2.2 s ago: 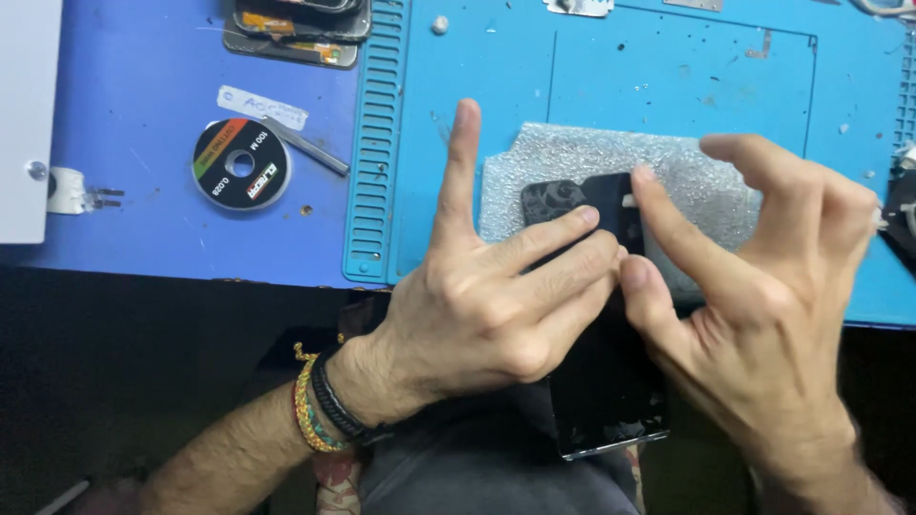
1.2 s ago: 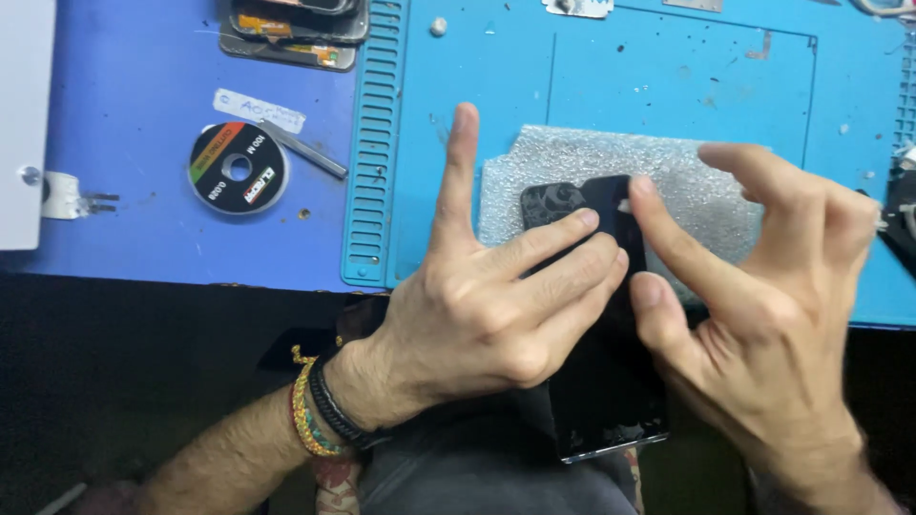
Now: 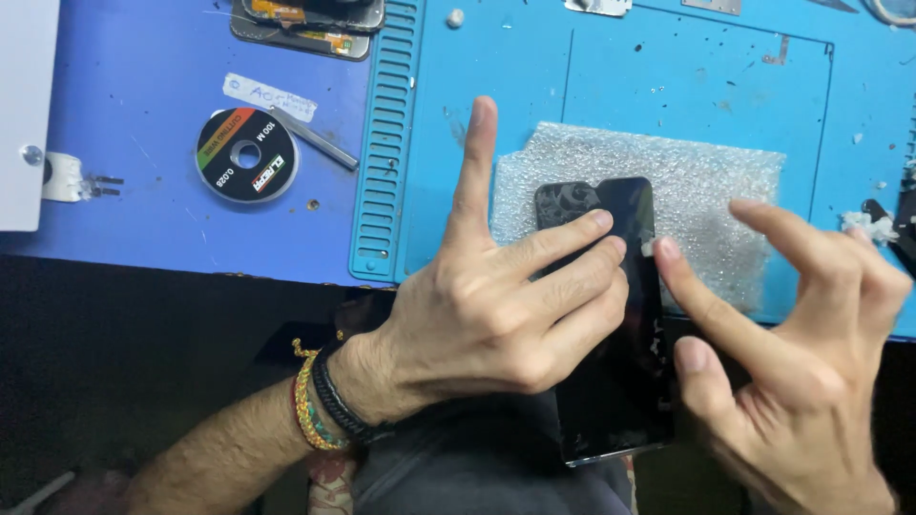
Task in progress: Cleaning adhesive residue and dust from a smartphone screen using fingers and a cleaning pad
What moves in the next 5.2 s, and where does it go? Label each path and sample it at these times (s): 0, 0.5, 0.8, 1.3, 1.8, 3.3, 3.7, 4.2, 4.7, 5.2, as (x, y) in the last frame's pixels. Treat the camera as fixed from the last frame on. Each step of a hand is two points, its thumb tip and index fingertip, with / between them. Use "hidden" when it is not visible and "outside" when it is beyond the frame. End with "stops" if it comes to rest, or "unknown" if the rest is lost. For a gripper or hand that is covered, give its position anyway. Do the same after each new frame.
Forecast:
small whitish wad of adhesive: (650, 248) (649, 247) (650, 241) (643, 241) (645, 246) (648, 234) (640, 222) (640, 228) (642, 241) (639, 225)
right hand: (671, 332)/(659, 241) (667, 315)/(657, 245) (669, 305)/(653, 239) (668, 303)/(648, 240) (666, 312)/(651, 248) (658, 304)/(653, 235) (650, 296)/(654, 229) (647, 303)/(650, 236) (651, 320)/(664, 234) (641, 297)/(642, 218)

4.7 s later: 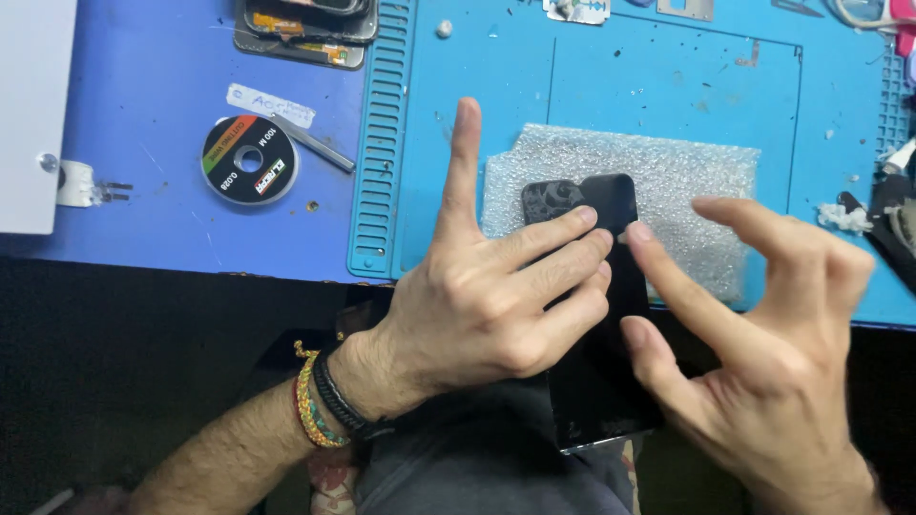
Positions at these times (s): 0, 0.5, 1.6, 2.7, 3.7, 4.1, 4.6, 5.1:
small whitish wad of adhesive: (625, 236) (622, 221) (628, 233) (635, 231) (626, 212) (632, 227) stops
right hand: (636, 311)/(646, 229) (627, 290)/(625, 214) (633, 300)/(632, 231) (647, 319)/(630, 243) (624, 284)/(633, 211) (649, 299)/(638, 232) (642, 304)/(631, 234) (693, 297)/(691, 231)

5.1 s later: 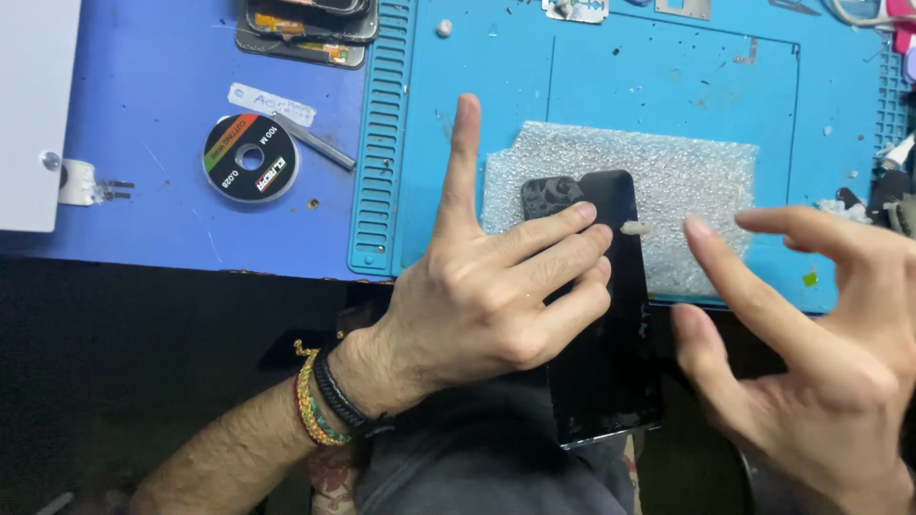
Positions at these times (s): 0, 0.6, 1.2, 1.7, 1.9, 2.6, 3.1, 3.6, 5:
right hand: (691, 296)/(688, 231) (644, 290)/(621, 219) (639, 281)/(617, 215) (637, 281)/(623, 216) (646, 286)/(630, 222) (652, 291)/(632, 226) (677, 322)/(668, 245) (646, 301)/(640, 233) (628, 295)/(636, 207)

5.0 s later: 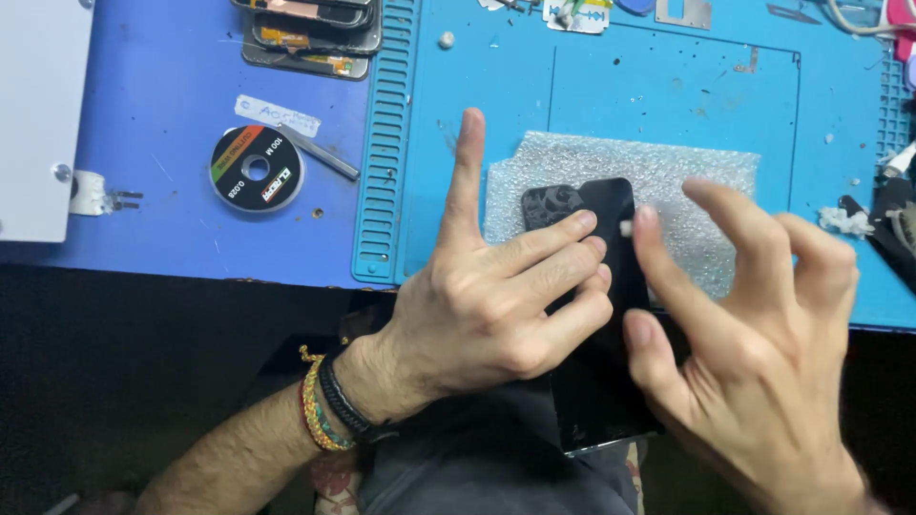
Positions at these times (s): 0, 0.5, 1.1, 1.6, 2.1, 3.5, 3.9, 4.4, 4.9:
small whitish wad of adhesive: (627, 227) (621, 217) (630, 241) (632, 238) hidden (636, 242) (649, 227) (646, 236) (643, 245)
left hand: (603, 256)/(577, 295) (611, 257)/(575, 294) (608, 252)/(579, 292) (605, 252)/(578, 291) (606, 255)/(582, 288) (612, 253)/(587, 290) (616, 255)/(599, 288) (615, 256)/(595, 290) (616, 255)/(590, 290)
right hand: (626, 305)/(632, 217) (627, 283)/(627, 208) (644, 325)/(644, 258) (645, 308)/(633, 237) (644, 302)/(623, 236) (677, 310)/(632, 250) (660, 300)/(624, 237) (668, 301)/(627, 240) (666, 340)/(638, 272)

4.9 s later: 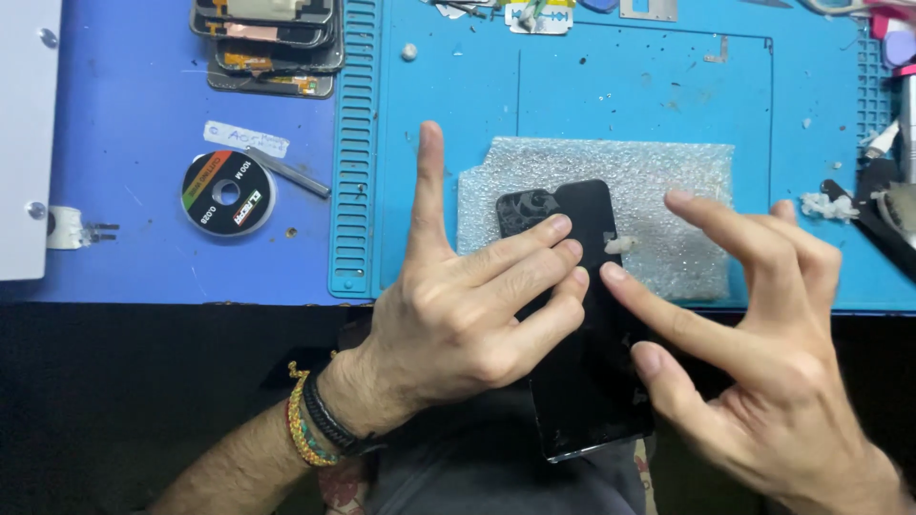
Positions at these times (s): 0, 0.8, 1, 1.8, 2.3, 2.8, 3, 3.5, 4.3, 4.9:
right hand: (647, 341)/(617, 272) (634, 298)/(610, 235) (651, 301)/(614, 244) (648, 294)/(615, 225) (650, 307)/(613, 239) (652, 310)/(617, 241) (650, 319)/(619, 246) (645, 298)/(617, 225) (647, 306)/(612, 231) (645, 293)/(649, 214)

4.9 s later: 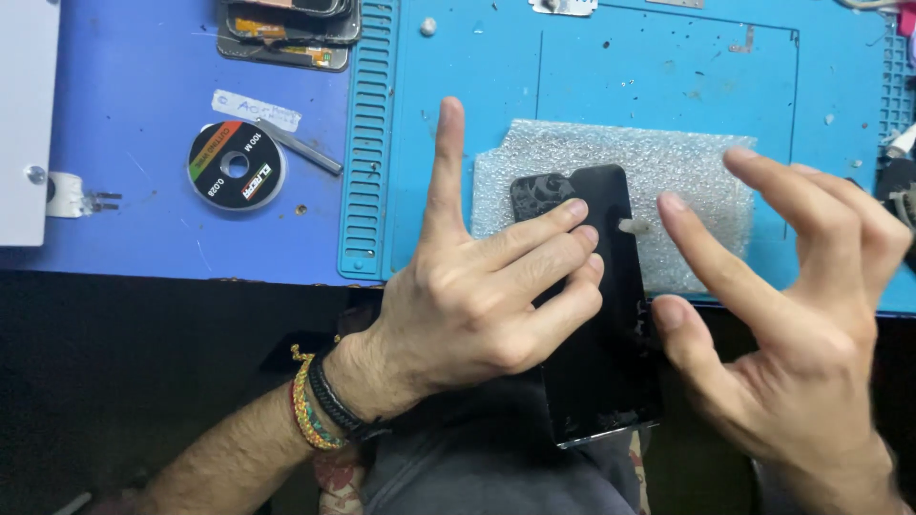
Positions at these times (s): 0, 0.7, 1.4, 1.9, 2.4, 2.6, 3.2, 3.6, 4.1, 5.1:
black smartphone screen panel: (587, 305) (584, 304) (572, 316) (635, 292) (609, 277) (608, 242) (571, 231) (562, 231) (568, 256) (556, 230)
small whitish wad of adhesive: (633, 226) (626, 262) (673, 246) (748, 242) (695, 241) (689, 241) (679, 227) (667, 231) hidden hidden
left hand: (599, 241)/(570, 282) (598, 250)/(579, 284) (556, 369)/(573, 328) (582, 299)/(604, 291) (519, 349)/(583, 300) (474, 300)/(540, 243) (626, 279)/(667, 214) (622, 279)/(646, 216) (646, 303)/(654, 246) (623, 282)/(640, 215)
right hand: (655, 285)/(661, 205) (645, 249)/(639, 244) (673, 243)/(684, 240) (755, 234)/(760, 231) (702, 237)/(713, 229) (693, 236)/(709, 230) (697, 242)/(700, 208) (650, 305)/(678, 230) (653, 289)/(686, 213) (640, 288)/(651, 204)

